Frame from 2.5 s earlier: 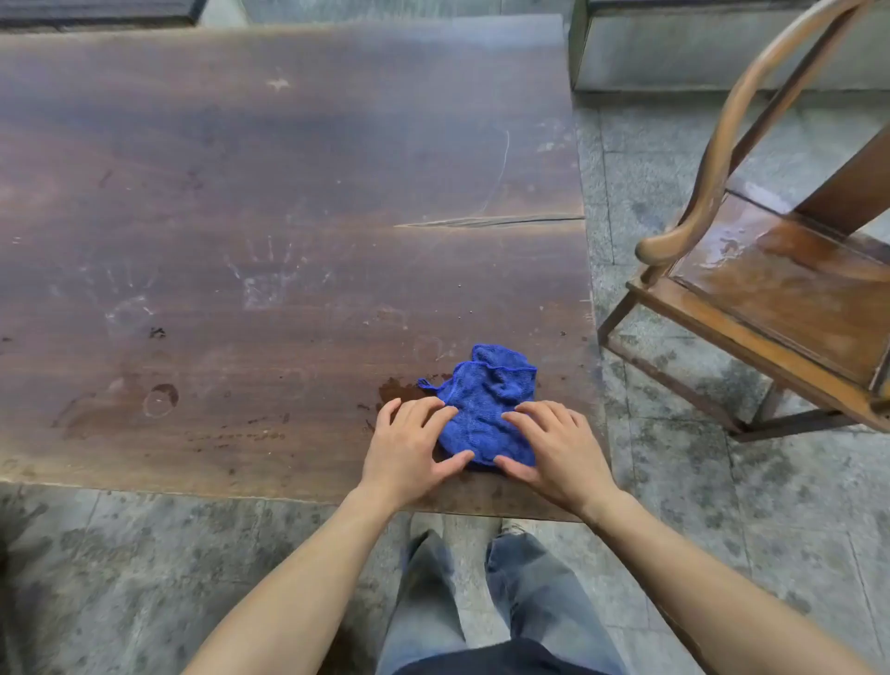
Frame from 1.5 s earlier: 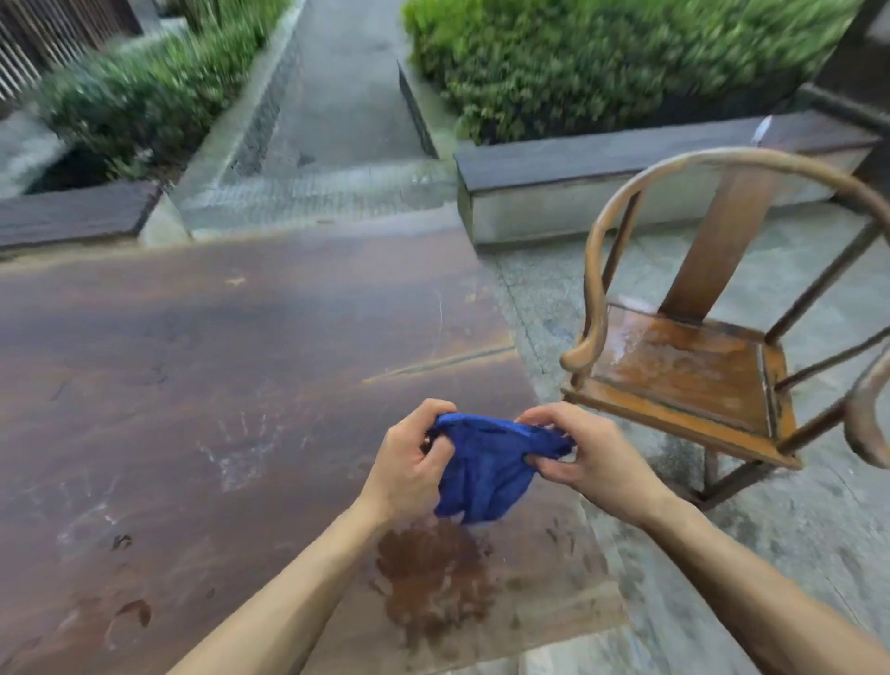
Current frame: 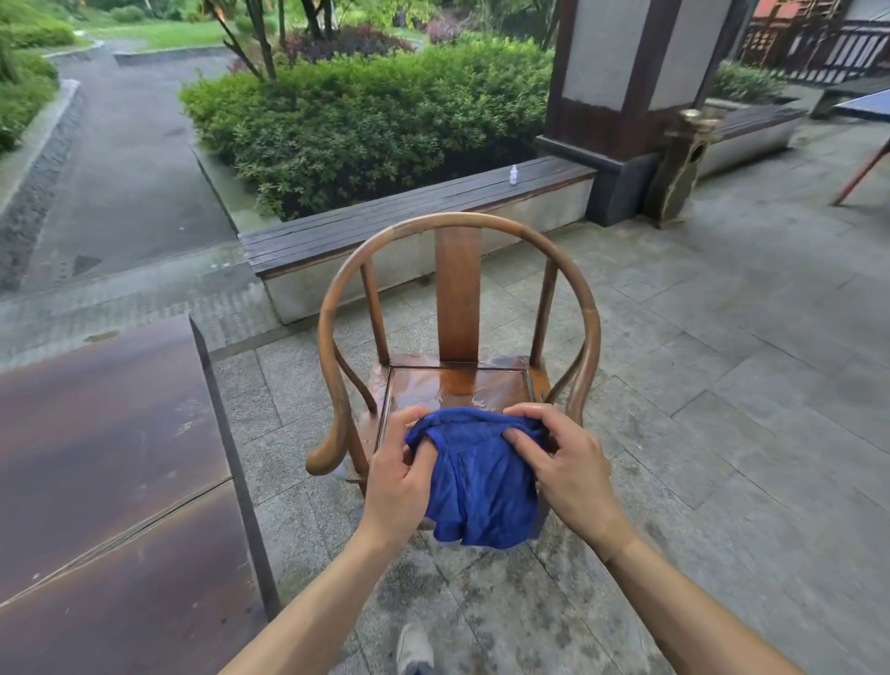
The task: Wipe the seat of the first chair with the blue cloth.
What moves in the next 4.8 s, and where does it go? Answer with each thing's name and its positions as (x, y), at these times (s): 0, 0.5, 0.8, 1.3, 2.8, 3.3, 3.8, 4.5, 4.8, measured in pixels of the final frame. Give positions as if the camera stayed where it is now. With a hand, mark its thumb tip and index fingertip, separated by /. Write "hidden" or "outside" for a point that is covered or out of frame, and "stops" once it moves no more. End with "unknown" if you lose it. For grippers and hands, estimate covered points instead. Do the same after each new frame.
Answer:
blue cloth: (478, 473) (420, 387) (427, 425) (424, 440) (407, 400) (427, 444) (471, 388) (429, 389) (517, 409)
left hand: (428, 431)/(431, 415) (389, 377)/(389, 360) (403, 413)/(403, 404) (411, 431)/(402, 421) (429, 395)/(413, 385) (434, 467)/(448, 441) (497, 401)/(491, 386) (452, 384)/(434, 375) (531, 422)/(532, 407)
right hand: (504, 430)/(502, 412) (434, 361)/(432, 353) (436, 409)/(435, 403) (439, 417)/(440, 411) (492, 385)/(494, 372) (492, 383)/(495, 370) (497, 374)/(496, 369) stops

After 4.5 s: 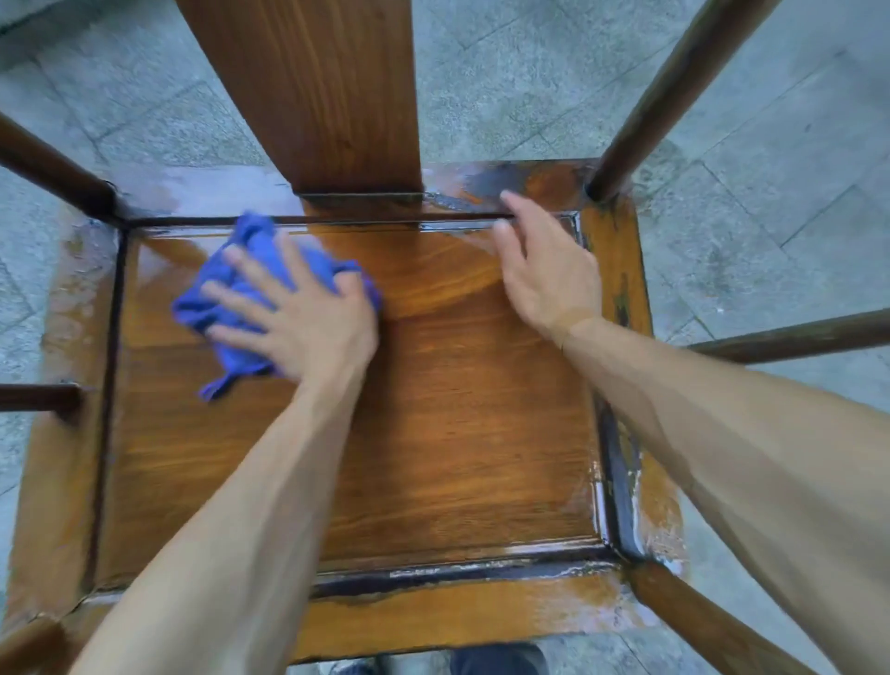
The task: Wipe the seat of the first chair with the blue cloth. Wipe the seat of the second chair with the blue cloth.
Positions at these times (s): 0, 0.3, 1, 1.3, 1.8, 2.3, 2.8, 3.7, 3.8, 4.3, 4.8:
blue cloth: (271, 302) (549, 364) (150, 385) (494, 388) (371, 584) (331, 623) hidden hidden hidden hidden hidden
left hand: (344, 279)/(285, 244) (593, 421)/(594, 355) (230, 330)/(162, 312) (554, 459)/(542, 386) (389, 581)/(402, 512) (285, 606)/(270, 584) unknown
right hand: (501, 223)/(504, 194) (490, 225)/(490, 198) (450, 301)/(459, 254) (477, 306)/(484, 255) (406, 510)/(423, 460) (380, 585)/(362, 555) unknown

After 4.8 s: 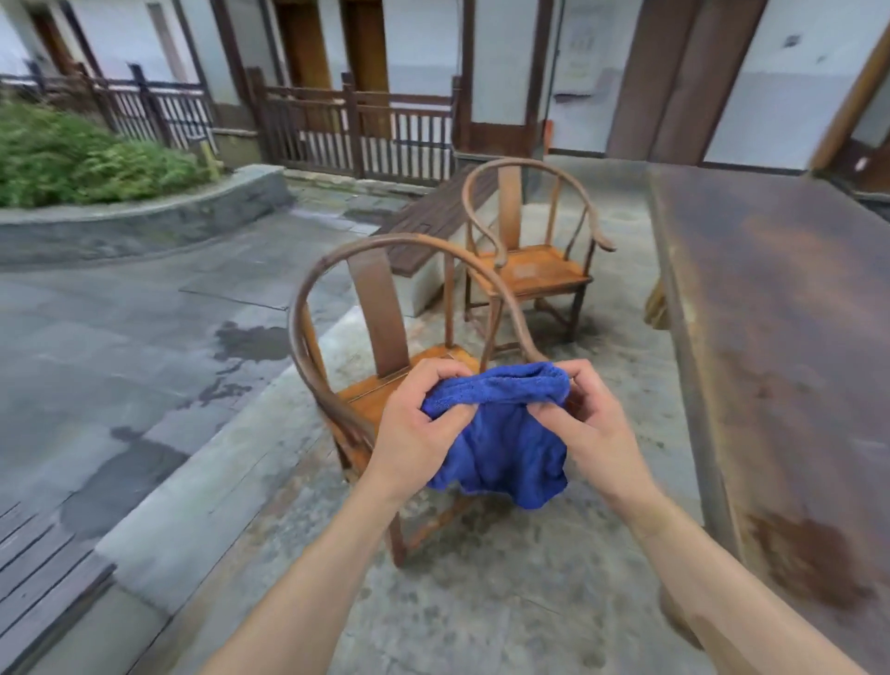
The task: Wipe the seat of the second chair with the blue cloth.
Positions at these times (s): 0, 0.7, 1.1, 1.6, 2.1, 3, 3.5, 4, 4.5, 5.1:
blue cloth: (498, 431) (500, 330) (490, 317) (442, 365) (428, 434) (371, 411) (404, 448) (432, 385) (390, 461) (486, 405)
left hand: (468, 406)/(473, 382) (475, 313)/(478, 299) (467, 308)/(468, 297) (425, 366)/(424, 360) (410, 434)/(406, 433) (379, 396)/(358, 399) (420, 444)/(403, 431) (448, 378)/(433, 372) (401, 454)/(382, 449) (501, 410)/(496, 396)
right hand: (530, 403)/(536, 387) (518, 303)/(521, 288) (498, 296)/(500, 283) (444, 353)/(441, 339) (425, 419)/(422, 414) (441, 379)/(437, 372) (443, 373)/(439, 371) (445, 366)/(441, 360) (441, 376)/(437, 371) (438, 366)/(435, 367)

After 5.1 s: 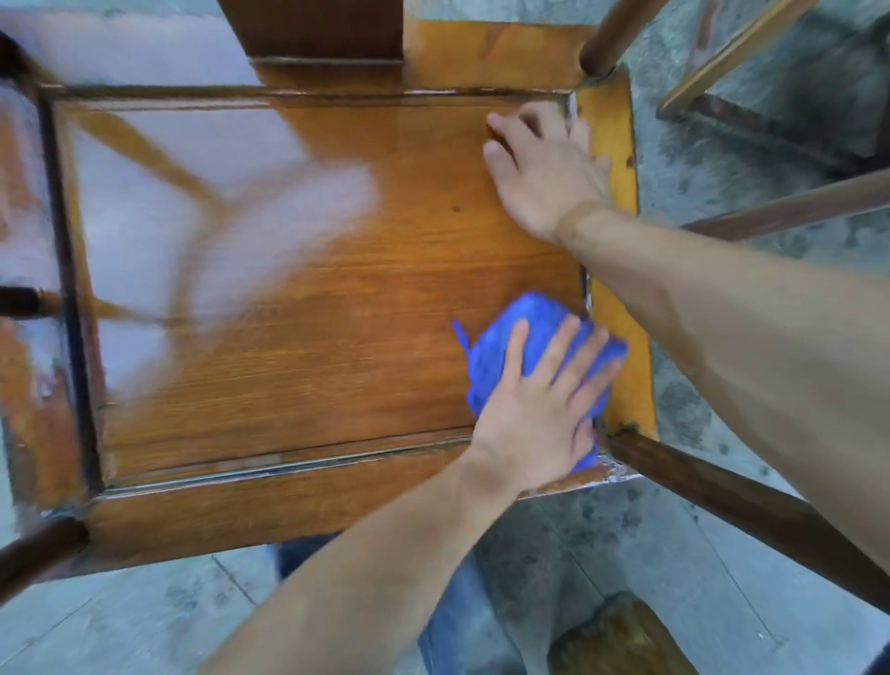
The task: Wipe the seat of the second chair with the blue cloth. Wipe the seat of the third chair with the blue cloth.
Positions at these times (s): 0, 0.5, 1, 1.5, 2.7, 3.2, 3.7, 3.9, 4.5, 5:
blue cloth: (540, 373) (128, 483) (263, 221) (526, 264) (207, 500) hidden hidden hidden hidden hidden
left hand: (566, 431)/(589, 372) (180, 499)/(178, 473) (345, 179)/(282, 140) (567, 335)/(594, 286) (197, 485)/(180, 469) unknown
right hand: (494, 144)/(491, 125) (485, 166)/(499, 123) (536, 86)/(516, 95) (512, 126)/(502, 130) (232, 505)/(271, 428) unknown

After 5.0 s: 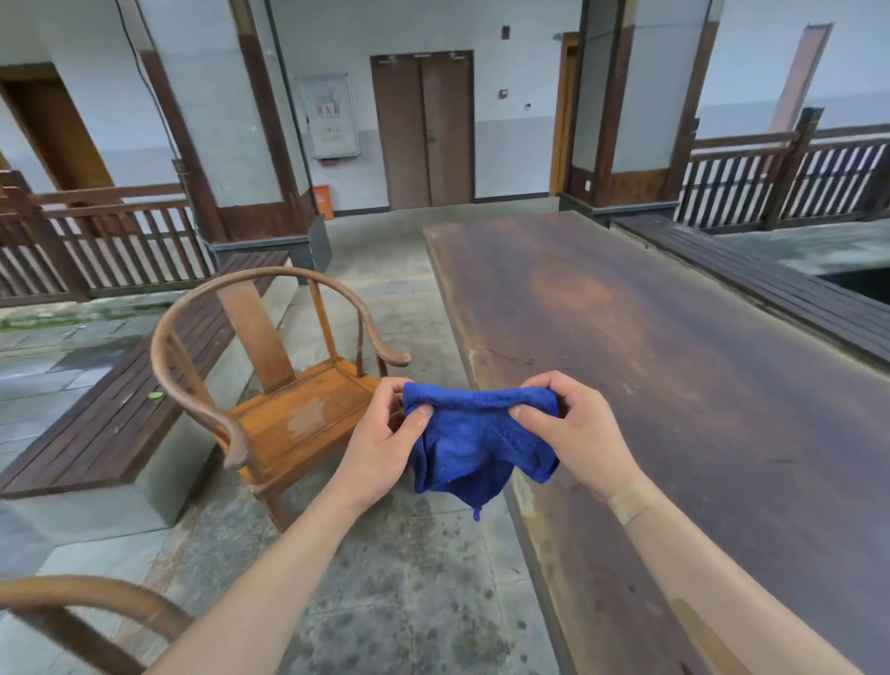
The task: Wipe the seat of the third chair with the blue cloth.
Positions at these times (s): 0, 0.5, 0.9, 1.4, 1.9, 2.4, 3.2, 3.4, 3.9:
blue cloth: (476, 440) (424, 337) (368, 289) (340, 262) (303, 256) (246, 262) (264, 301) (290, 361) (308, 429)
left hand: (425, 403)/(424, 397) (392, 316)/(391, 315) (341, 282)/(341, 276) (314, 255)/(313, 250) (278, 251)/(276, 248) (219, 262)/(218, 258) (243, 306)/(242, 304) (271, 368)/(269, 363) (289, 434)/(283, 437)
right hand: (517, 409)/(517, 399) (453, 321)/(453, 314) (389, 275)/(389, 266) (355, 247)/(354, 238) (313, 245)/(313, 238) (256, 252)/(254, 243) (271, 295)/(269, 287) (296, 355)/(293, 349) (308, 416)/(307, 413)

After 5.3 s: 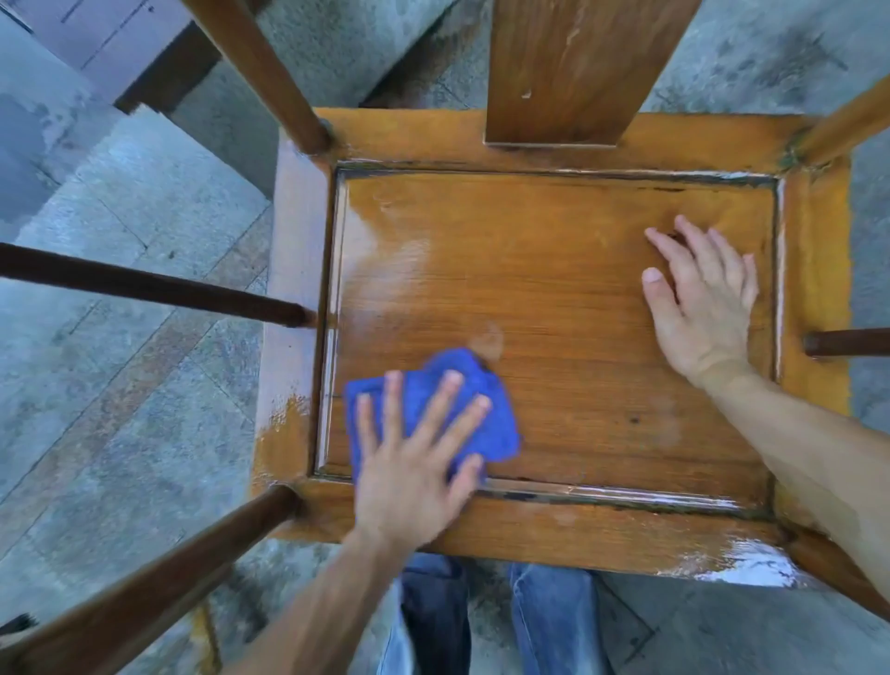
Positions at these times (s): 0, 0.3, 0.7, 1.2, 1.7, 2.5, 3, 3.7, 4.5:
blue cloth: (428, 422) (399, 252) (482, 421) (640, 292) (486, 372) (551, 468) (491, 221) (547, 511) (513, 583)
left hand: (474, 452)/(474, 393) (466, 236)/(427, 195) (502, 439)/(512, 381) (708, 314)/(689, 259) (522, 381)/(520, 328) (543, 514)/(574, 464) (571, 222)/(524, 183) (517, 527)/(541, 468) (453, 551)/(463, 516)
right hand: (655, 269)/(654, 236) (658, 265)/(650, 233) (675, 261)/(660, 230) (708, 183)/(699, 152) (666, 185)/(638, 202) (665, 200)/(646, 181) (693, 198)/(676, 170) (579, 492)/(581, 442) (602, 576)/(613, 548)

